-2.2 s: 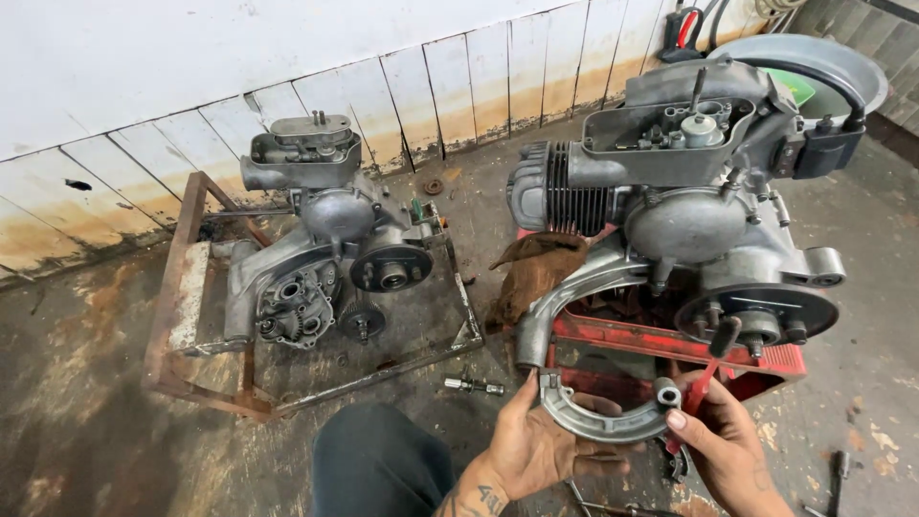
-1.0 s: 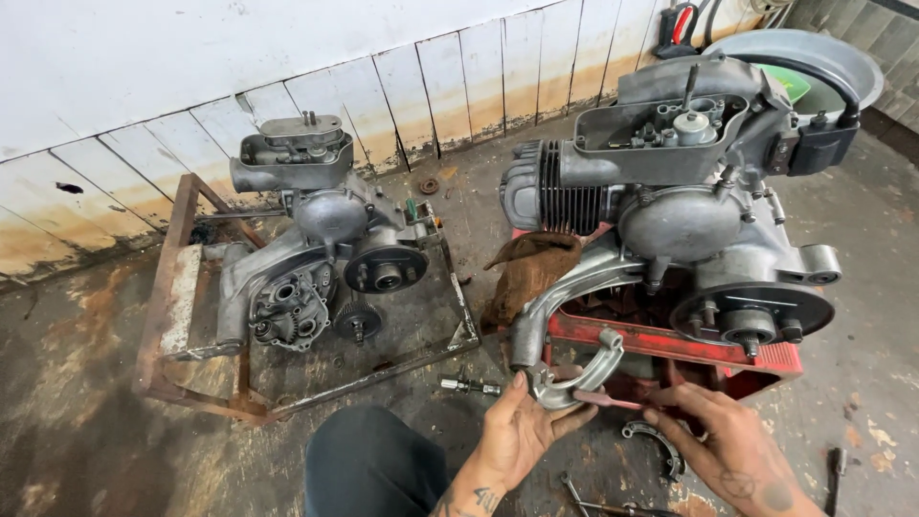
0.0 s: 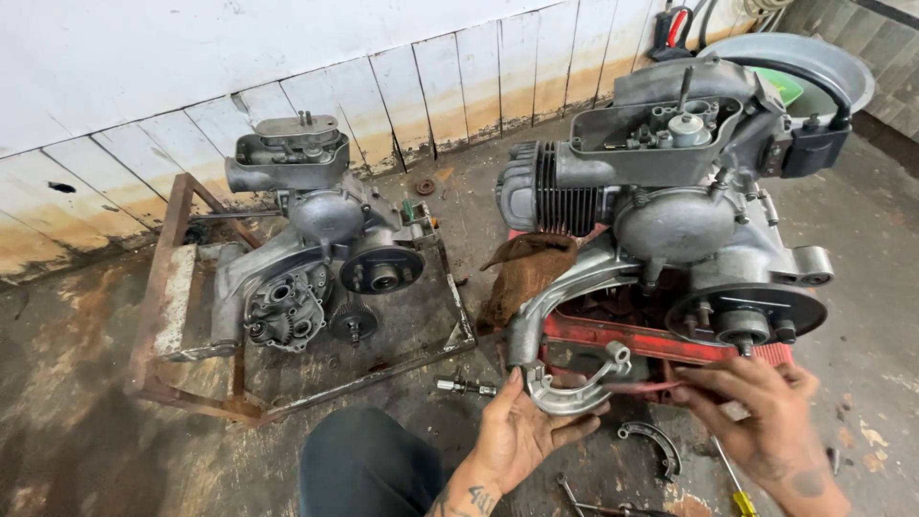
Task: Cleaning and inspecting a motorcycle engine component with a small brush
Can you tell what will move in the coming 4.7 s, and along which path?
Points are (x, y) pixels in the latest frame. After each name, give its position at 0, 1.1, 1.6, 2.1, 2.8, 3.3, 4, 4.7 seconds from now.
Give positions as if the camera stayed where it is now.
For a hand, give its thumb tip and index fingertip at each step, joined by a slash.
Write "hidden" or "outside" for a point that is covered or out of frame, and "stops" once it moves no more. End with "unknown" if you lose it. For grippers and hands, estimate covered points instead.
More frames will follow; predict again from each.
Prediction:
curved silver brake shoe: (574, 399) (595, 404) (588, 405) (588, 410) (593, 414) (605, 421) (570, 386) (570, 392)
small red-handled brush: (643, 386) (601, 409) (596, 411) (611, 399) (607, 404) (638, 384) (634, 410) (663, 433)
left hand: (517, 369)/(584, 378) (533, 379)/(591, 379) (529, 374)/(590, 376) (532, 376)/(594, 381) (535, 382)/(602, 385) (580, 407)/(604, 417) (606, 441)/(582, 400) (607, 454)/(583, 418)
right hand: (677, 410)/(677, 382) (637, 436)/(635, 410) (630, 433)/(626, 408) (652, 417)/(649, 393) (640, 421)/(641, 396) (632, 425)/(619, 405) (625, 440)/(623, 426) (644, 452)/(644, 424)

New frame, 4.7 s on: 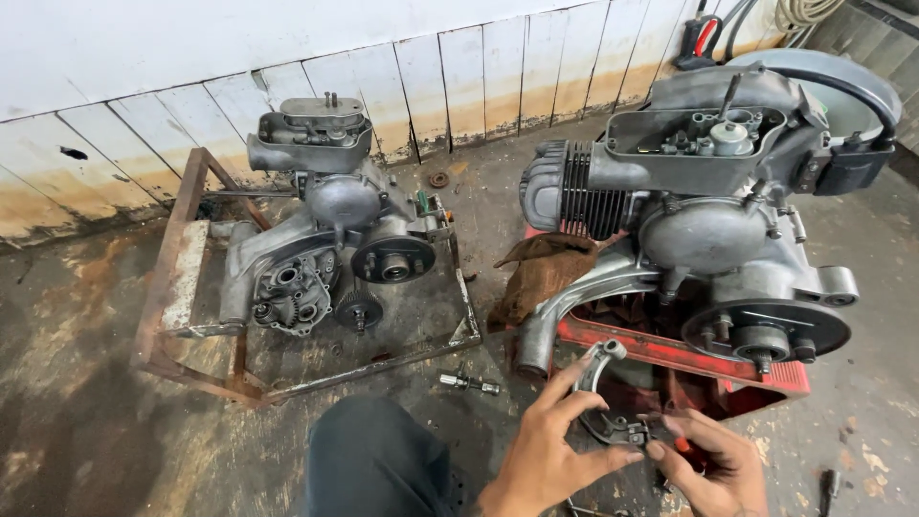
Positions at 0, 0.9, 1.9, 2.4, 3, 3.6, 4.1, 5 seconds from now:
curved silver brake shoe: (589, 393) (580, 382) (576, 383) (568, 371) stops
small red-handled brush: (678, 442) (671, 409) (665, 416) (668, 409) (670, 407) (675, 405) (679, 409) (675, 418)
left hand: (633, 460)/(608, 421) (626, 468)/(594, 416) (620, 472)/(591, 419) (617, 456)/(587, 409) stops
right hand: (658, 460)/(659, 432) (664, 439)/(639, 427) (656, 451)/(632, 437) (649, 454)/(630, 421) (649, 450)/(635, 426) (649, 455)/(637, 424) (649, 462)/(643, 425) (641, 460)/(636, 430)

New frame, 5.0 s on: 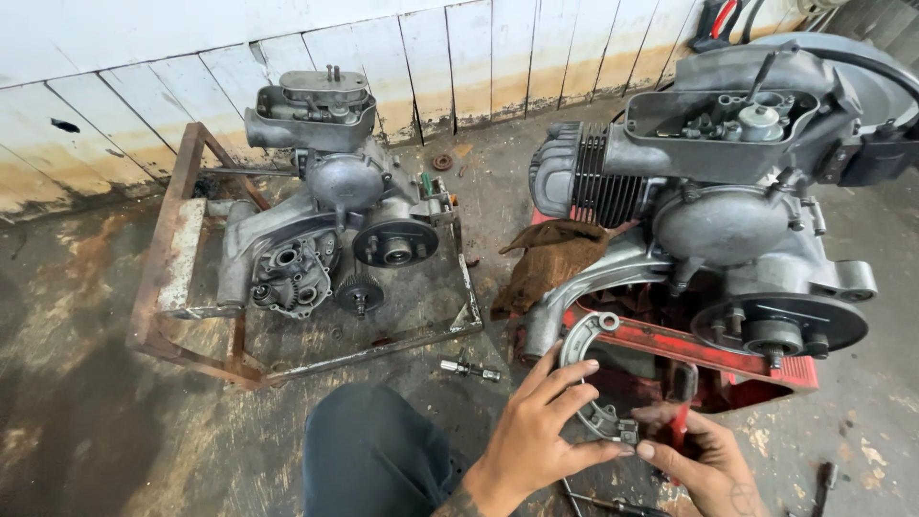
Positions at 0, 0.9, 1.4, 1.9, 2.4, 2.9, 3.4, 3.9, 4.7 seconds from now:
curved silver brake shoe: (573, 362) (608, 371) (617, 375) (626, 386) stops
small red-handled brush: (681, 411) (641, 384) (689, 369) (709, 356) (708, 362) (700, 367) (694, 373) (702, 366) (681, 374)
left hand: (625, 452)/(593, 403) (614, 436)/(595, 378) (633, 449)/(618, 407) (638, 465)/(627, 419) (633, 470)/(623, 424) (637, 470)/(624, 425) (637, 467)/(623, 422) (630, 458)/(620, 419) (628, 465)/(619, 426)
right hand: (645, 452)/(640, 422) (665, 415)/(659, 393) (718, 401)/(722, 373) (738, 387)/(737, 369) (738, 398)/(739, 374) (729, 402)/(731, 378) (726, 407)/(735, 378) (734, 401)/(739, 376) (715, 407)/(717, 381)

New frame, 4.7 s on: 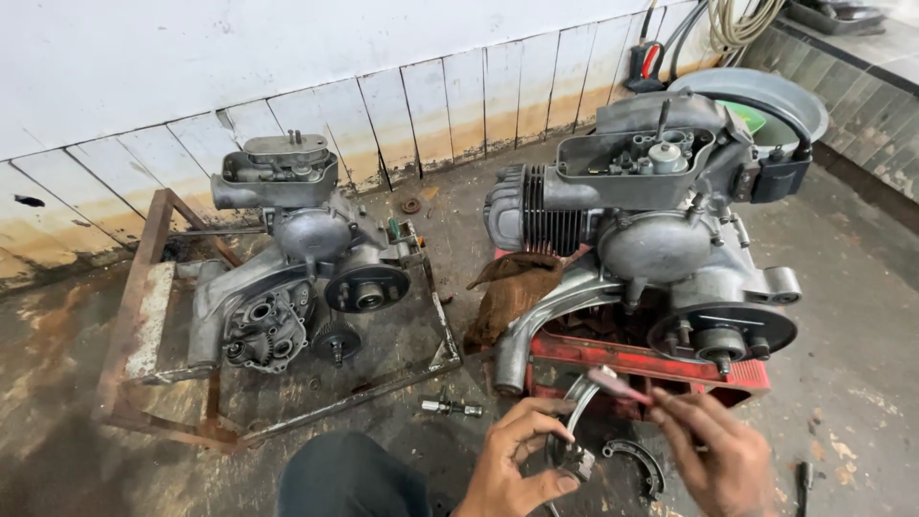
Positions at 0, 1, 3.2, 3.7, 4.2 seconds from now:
curved silver brake shoe: (573, 411) (559, 424) (614, 425) (597, 424) (603, 432)
small red-handled brush: (626, 391) (627, 401) (695, 386) (660, 376) (673, 398)
left hand: (574, 483)/(568, 448) (500, 412)/(543, 408) unknown
right hand: (659, 419)/(658, 393) (660, 417)/(657, 394) (678, 433)/(671, 405) (664, 424)/(641, 419) (668, 410)/(645, 395)

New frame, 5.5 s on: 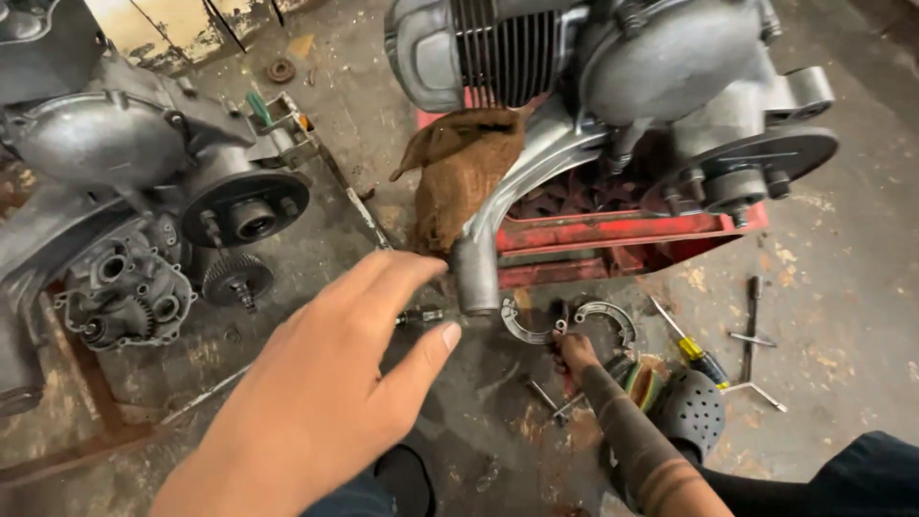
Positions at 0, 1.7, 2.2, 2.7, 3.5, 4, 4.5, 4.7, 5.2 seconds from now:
curved silver brake shoe: (526, 332) (526, 332) (526, 332) (527, 324) (530, 314) (533, 326) (543, 338) (596, 348) (524, 305)
small red-handled brush: (563, 345) (658, 379) (658, 379) (658, 379) (578, 320) (568, 315) (579, 305) (596, 281) (782, 252)
left hand: (444, 341)/(441, 274) (318, 168)/(324, 153) unknown

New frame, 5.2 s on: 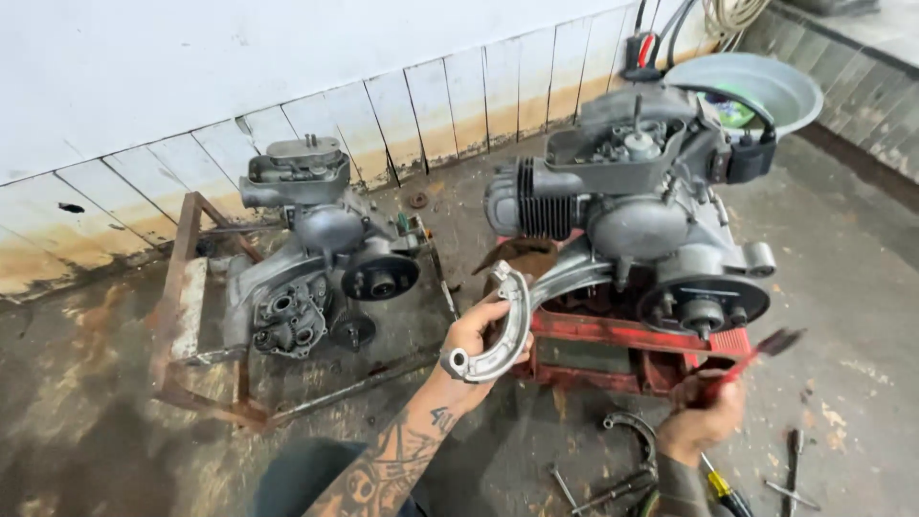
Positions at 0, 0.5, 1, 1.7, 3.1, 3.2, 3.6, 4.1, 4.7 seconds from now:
curved silver brake shoe: (508, 342) (484, 285) (480, 291) (482, 317) (500, 305) (497, 306) (485, 298) (489, 305) (505, 322)
small red-handled brush: (735, 369) (568, 233) (537, 298) (533, 291) (552, 302) (554, 302) (521, 338) (543, 300) (559, 288)
left hand: (502, 303)/(525, 303) (471, 259)/(485, 237) (469, 268)/(481, 248) (476, 296)/(485, 286) (491, 287)/(504, 276) (487, 287)/(499, 273) (475, 280)/(487, 264) (482, 283)/(498, 270) (499, 300)/(516, 292)
right hand: (727, 386)/(708, 379) (601, 259)/(598, 245) (572, 314)/(564, 298) (571, 298)/(562, 283) (588, 312)/(580, 305) (588, 310)/(581, 302) (559, 333)/(551, 323) (566, 307)/(555, 297) (591, 292)/(579, 280)

